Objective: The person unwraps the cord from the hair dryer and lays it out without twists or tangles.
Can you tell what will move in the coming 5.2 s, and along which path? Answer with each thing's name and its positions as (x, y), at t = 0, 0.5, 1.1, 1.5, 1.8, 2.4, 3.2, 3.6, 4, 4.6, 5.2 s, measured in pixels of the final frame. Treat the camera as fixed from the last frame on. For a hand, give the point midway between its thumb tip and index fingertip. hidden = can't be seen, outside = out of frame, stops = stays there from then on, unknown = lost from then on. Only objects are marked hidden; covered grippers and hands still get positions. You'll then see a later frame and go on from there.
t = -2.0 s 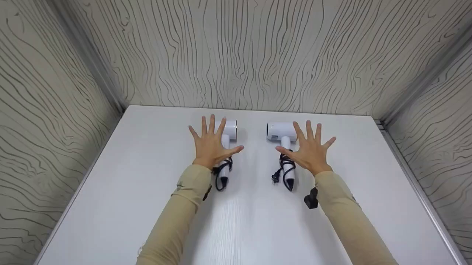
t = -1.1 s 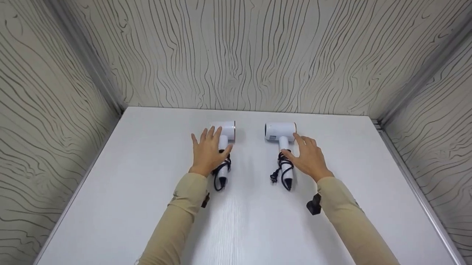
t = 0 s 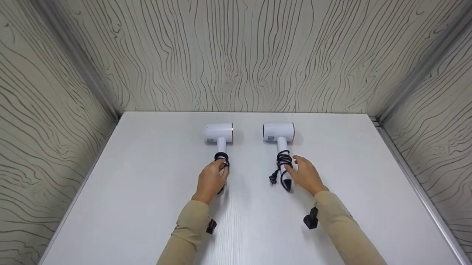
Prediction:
white hair dryer with black cord: (282, 144) (282, 144) (282, 144) (282, 143) (283, 143) (284, 143) (284, 141) (283, 140) (281, 141) (277, 142) (271, 146)
left hand: (232, 171) (239, 179) (245, 184) (246, 184) (246, 183) (246, 181) (246, 172) (246, 168) (244, 165) (244, 161) (242, 156)

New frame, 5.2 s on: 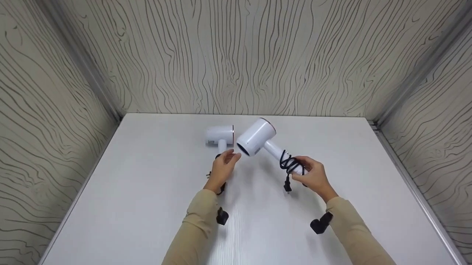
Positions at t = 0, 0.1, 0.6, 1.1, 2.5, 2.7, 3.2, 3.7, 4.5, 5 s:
white hair dryer with black cord: (271, 148) (271, 148) (265, 149) (261, 152) (254, 154) (254, 154) (254, 155) (253, 155) (251, 158) (250, 159)
left hand: (242, 158) (242, 157) (241, 154) (243, 158) (236, 160) (235, 160) stops
right hand: (298, 172) (298, 172) (295, 173) (291, 175) (287, 171) (289, 170) (290, 172) (291, 181) (295, 174) (300, 163)

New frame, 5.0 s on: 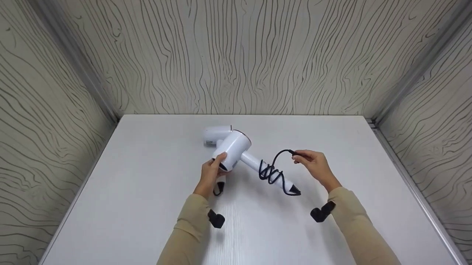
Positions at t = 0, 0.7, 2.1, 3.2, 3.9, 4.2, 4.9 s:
white hair dryer with black cord: (249, 159) (249, 156) (234, 141) (231, 133) stops
left hand: (231, 162) (233, 164) (222, 158) (214, 150) stops
right hand: (298, 162) (298, 158) (295, 192) (309, 191) (317, 179) (319, 176) (320, 175)

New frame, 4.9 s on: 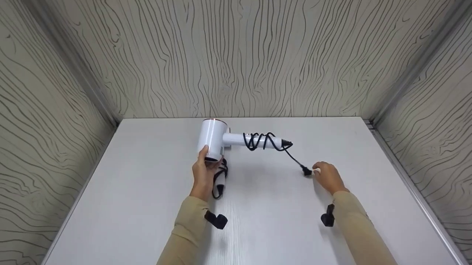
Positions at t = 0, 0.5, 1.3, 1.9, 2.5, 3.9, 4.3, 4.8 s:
right hand: (319, 176) (319, 179) (302, 164) (296, 145) (284, 143) (284, 147) (286, 148) (290, 151)

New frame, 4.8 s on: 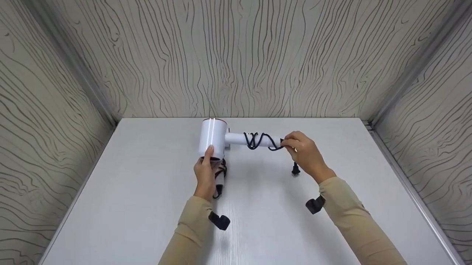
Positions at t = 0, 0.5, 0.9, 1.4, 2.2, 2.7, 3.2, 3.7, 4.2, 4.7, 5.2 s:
white hair dryer with black cord: (233, 138) (229, 136) (229, 135) (228, 138) (236, 141) (237, 143) (238, 144) (240, 145) stops
right hand: (289, 152) (290, 160) (284, 170) (281, 176) (286, 176) (286, 174) (287, 174) (285, 173) (285, 168) stops

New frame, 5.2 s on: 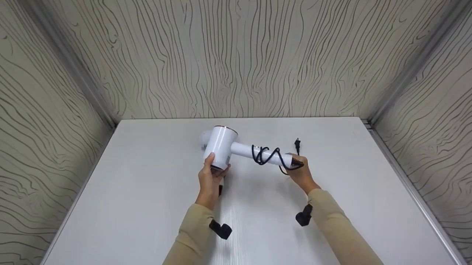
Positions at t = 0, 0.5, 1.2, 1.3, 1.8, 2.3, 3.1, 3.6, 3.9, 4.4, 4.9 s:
white hair dryer with black cord: (240, 149) (241, 155) (244, 159) (244, 159) (239, 154) (234, 149) (229, 142) (235, 146) stops
left hand: (220, 160) (221, 162) (225, 164) (225, 164) (220, 163) (216, 163) (211, 159) (216, 160) (217, 161) stops
right hand: (287, 167) (290, 165) (297, 164) (298, 164) (300, 165) (298, 170) (298, 181) (301, 183) (307, 182) (307, 184) (306, 186)

